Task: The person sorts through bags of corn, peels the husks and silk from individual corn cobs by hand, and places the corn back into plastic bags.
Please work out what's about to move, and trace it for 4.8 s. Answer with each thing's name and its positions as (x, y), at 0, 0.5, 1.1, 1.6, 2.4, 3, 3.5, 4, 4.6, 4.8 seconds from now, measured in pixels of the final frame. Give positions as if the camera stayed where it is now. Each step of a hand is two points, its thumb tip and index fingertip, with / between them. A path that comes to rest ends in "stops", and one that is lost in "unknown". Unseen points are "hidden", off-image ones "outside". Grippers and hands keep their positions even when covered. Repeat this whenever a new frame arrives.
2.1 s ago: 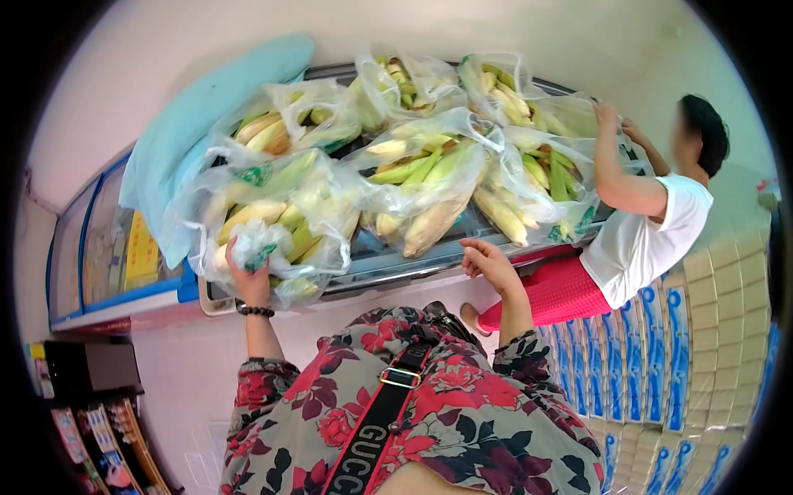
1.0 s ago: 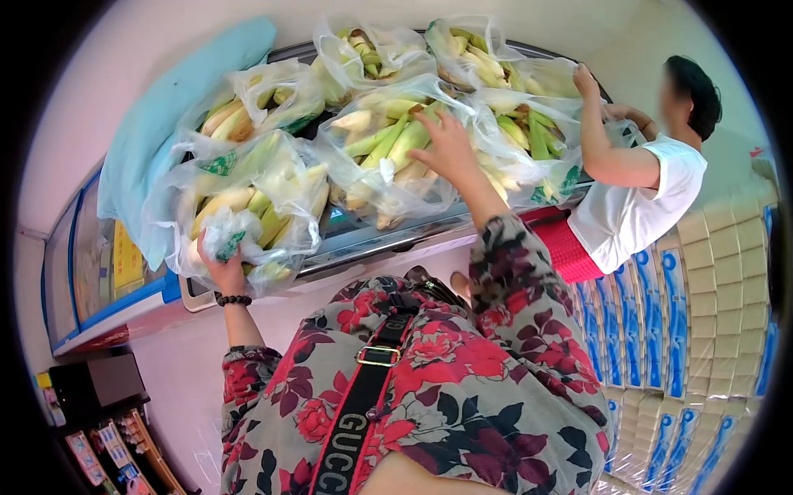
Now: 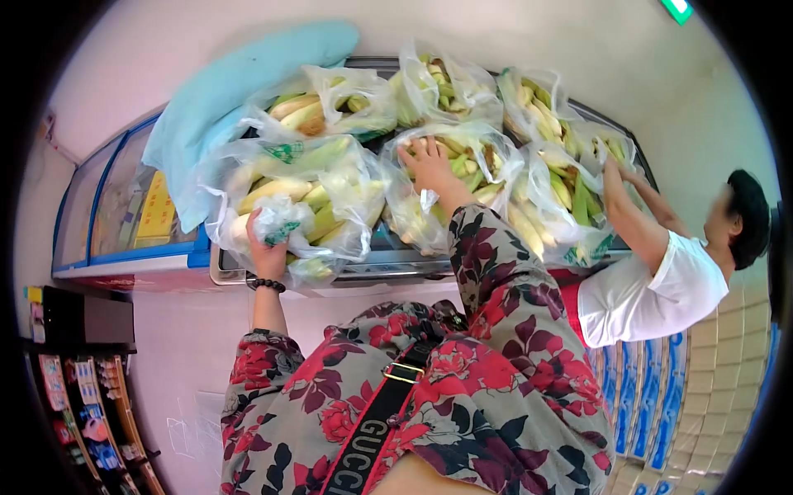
crumpled plastic bag with green print: (280, 220) (281, 220) (280, 222) (275, 222) (207, 227) (300, 191) (293, 187) stops
yellow-green corn cob: hidden hidden hidden hidden (462, 140) (498, 147) (366, 165) (385, 169) (368, 168) (358, 168)
bunch of yellow-green corn husks: hidden hidden hidden hidden hidden hidden hidden hidden (426, 201) (421, 218)
left hand: (288, 231)/(260, 209) (287, 232)/(259, 209) (283, 234)/(254, 212) (282, 235)/(253, 214) (215, 234)/(193, 223) (294, 197)/(280, 158) (380, 181)/(363, 150) (401, 195)/(382, 168) (341, 150)/(363, 145) (319, 147)/(343, 138)
right hand: (409, 182)/(400, 143) (422, 219)/(428, 194) (487, 250)/(508, 232) (482, 251)/(503, 234) (433, 159)/(428, 144) (560, 171)/(545, 159) (418, 194)/(426, 183) (396, 178)/(406, 173) (472, 180)/(466, 183) (452, 193)/(446, 199)

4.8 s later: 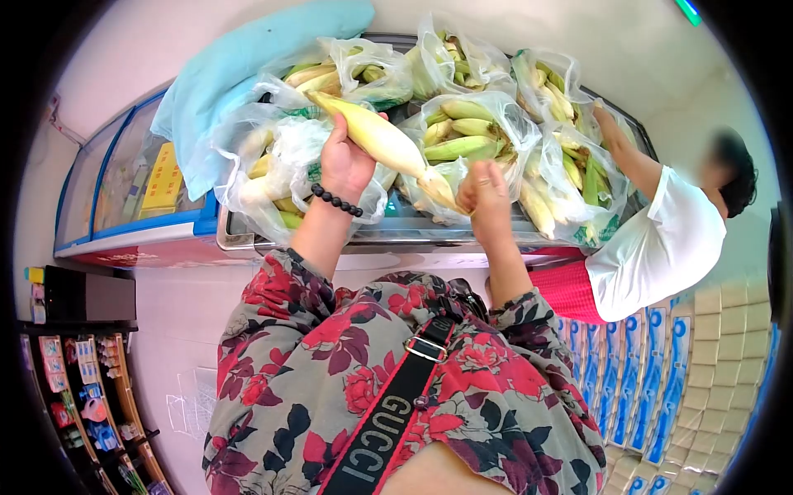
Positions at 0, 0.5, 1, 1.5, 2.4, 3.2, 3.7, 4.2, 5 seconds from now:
yellow-green corn cob: (375, 136) (375, 125) (337, 107) (392, 152) (403, 159) (404, 158) (402, 152) (405, 161) (326, 102)
bunch of yellow-green corn husks: (441, 191) (437, 182) (474, 167) hidden hidden hidden hidden hidden (498, 236)
left hand: (333, 113)/(359, 105) (397, 128)/(383, 123) (324, 114)/(355, 96) (389, 177)/(403, 142) (406, 193)/(400, 153) (408, 193)/(399, 155) (409, 174)/(399, 147) (398, 144)/(416, 150) (293, 80)/(319, 79)
right hand: (476, 167)/(468, 172) (404, 200)/(412, 193) (449, 170)/(457, 175) (436, 114)/(437, 114) (449, 127)/(455, 127) (456, 124)/(459, 126) (438, 158)/(447, 157) (442, 158)/(442, 162) (488, 223)/(486, 234)

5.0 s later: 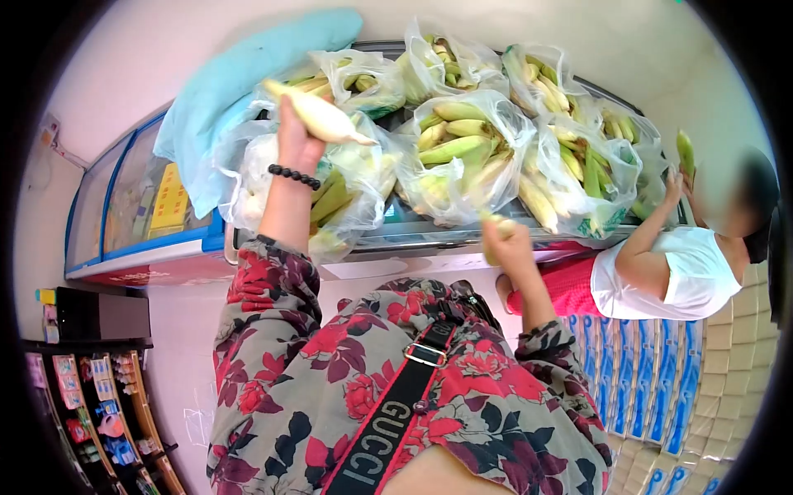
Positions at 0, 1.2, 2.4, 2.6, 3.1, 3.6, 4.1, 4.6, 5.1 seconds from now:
crumpled plastic bag with green print: (261, 165) (253, 172) (547, 289) (520, 326) (457, 302) (457, 302) (457, 302) hidden hidden
yellow-green corn cob: (318, 115) hidden (353, 168) stops
pale yellow corn cob with brown silk: hidden hidden (355, 146) (355, 146) (355, 146) (355, 146) (355, 146) (390, 144) (388, 143)
bunch of yellow-green corn husks: (496, 235) (517, 247) (586, 334) (542, 359) (486, 371) hidden hidden hidden hidden
left hand: (281, 97)/(307, 94) (251, 194)/(232, 184) (465, 246)/(471, 245) (413, 228)/(418, 229) (367, 232)/(372, 233) (377, 217)/(377, 203) (344, 236)/(344, 216) (333, 230)/(323, 208) (395, 185)/(379, 140)
right hand: (484, 223)/(484, 234) (517, 224)/(513, 232) (592, 304)/(593, 303) (551, 336)/(547, 343) (502, 364)/(492, 364) (532, 292)/(527, 290) (390, 170)/(379, 150) (410, 152)/(406, 118) (402, 167)/(411, 142)

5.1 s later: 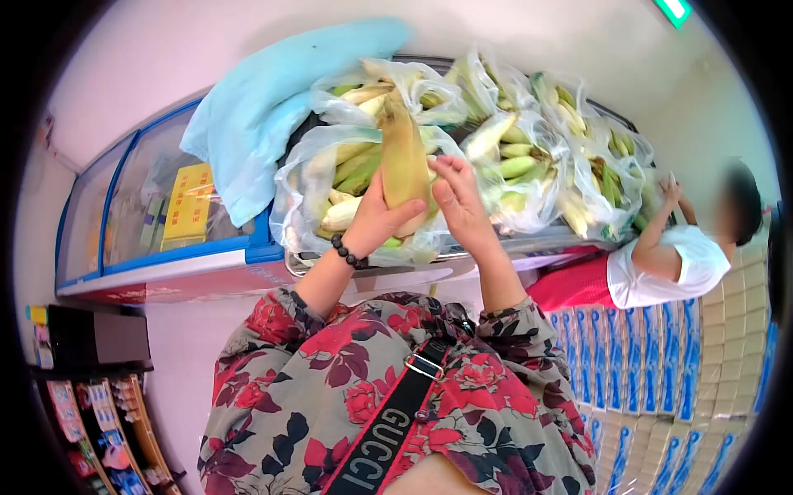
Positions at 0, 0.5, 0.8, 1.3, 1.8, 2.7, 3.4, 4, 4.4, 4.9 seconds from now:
pale yellow corn cob with brown silk: (403, 163) (414, 184) (413, 185) (385, 237) (375, 167) (410, 196) (422, 217) (311, 156) (313, 159) (390, 182)
bunch of pale corn husks: hidden hidden (438, 170) (432, 190) (426, 214) (443, 196) (446, 233) (542, 256) hidden hidden
left hand: (424, 204)/(404, 162) (428, 232)/(413, 182) (406, 186)/(419, 173) (379, 148)/(414, 158) (343, 142)/(368, 142) (417, 193)/(410, 164) (410, 189)/(430, 181) (273, 147)/(290, 135) (295, 149)/(288, 132) (386, 193)/(385, 164)
right hand: (429, 188)/(435, 165) (458, 160)/(451, 162) (466, 162)/(460, 161) (442, 194)/(440, 197) (465, 204)/(460, 213) (413, 202)/(440, 184) (444, 171)/(436, 178) (605, 218)/(593, 233) (509, 300)/(518, 299) (476, 248)/(480, 238)

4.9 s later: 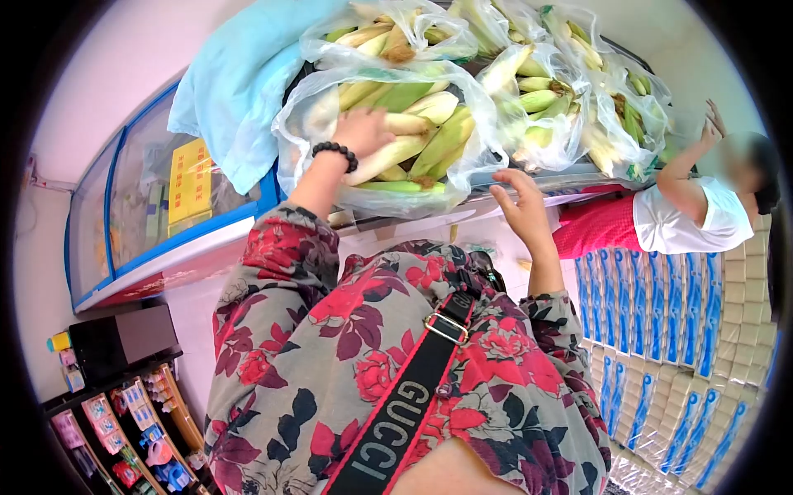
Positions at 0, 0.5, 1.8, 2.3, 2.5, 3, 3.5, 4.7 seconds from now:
pale yellow corn cob with brown silk: (392, 124) (427, 134) stops
green corn cob: (396, 187) (408, 198) (385, 181) (389, 182) (402, 179) (456, 195) stops
olive-green corn cob: (442, 144) (442, 144) (469, 139) (484, 127) (471, 130) (460, 146) (510, 161) (510, 161)
clear plastic bag of corn: (387, 139) (387, 139) (387, 139) (387, 139) (387, 139) (387, 139) (408, 126) (446, 129)
left hand: (389, 137)/(385, 106) (391, 223)/(395, 212) (380, 198)/(377, 163) (385, 189)/(395, 147) (398, 188)/(402, 141) (362, 141)/(360, 108) (316, 55)/(310, 49) (329, 57)/(330, 45)
right hand: (496, 189)/(499, 178) (431, 228)/(432, 197) (468, 193)/(468, 189) (497, 154)/(492, 135) (470, 156)/(466, 139) (451, 174)/(456, 162) (440, 61)/(437, 47) (533, 111)/(517, 92)

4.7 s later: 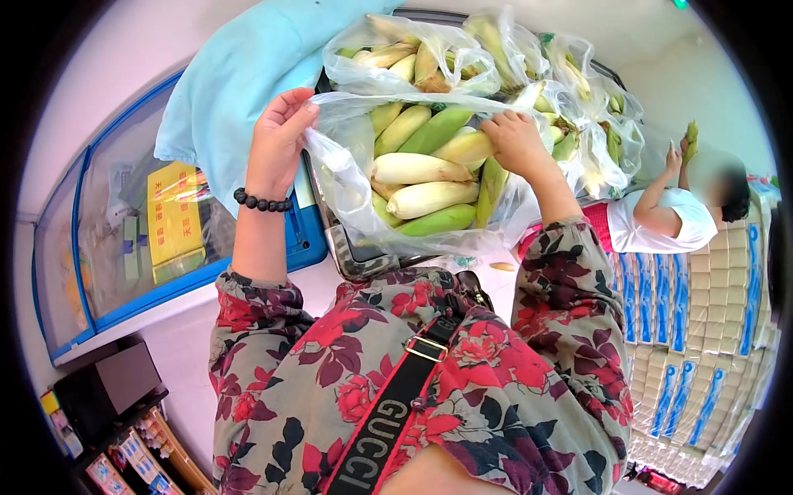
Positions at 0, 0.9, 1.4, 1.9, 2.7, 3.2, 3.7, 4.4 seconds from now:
yellowish corn cob: hidden hidden (367, 56) (350, 58) (549, 212) (575, 265) (571, 263) (573, 168)
clear plastic bag of corn: (411, 59) (428, 51) (402, 49) (410, 59) stops
left hand: (313, 106)/(312, 93) (346, 91)/(341, 65) (352, 69)/(347, 61) (327, 70)/(322, 50) (524, 268)/(514, 207) (559, 305)/(557, 263) (557, 288)/(550, 256) (580, 179)/(575, 190)
right hand: (497, 142)/(483, 125) (475, 91)/(466, 82) outside/(440, 1) (519, 48)/(504, 45) (578, 237)/(588, 201) (625, 296)/(620, 287) (617, 298)/(615, 293) (582, 326)/(577, 327)

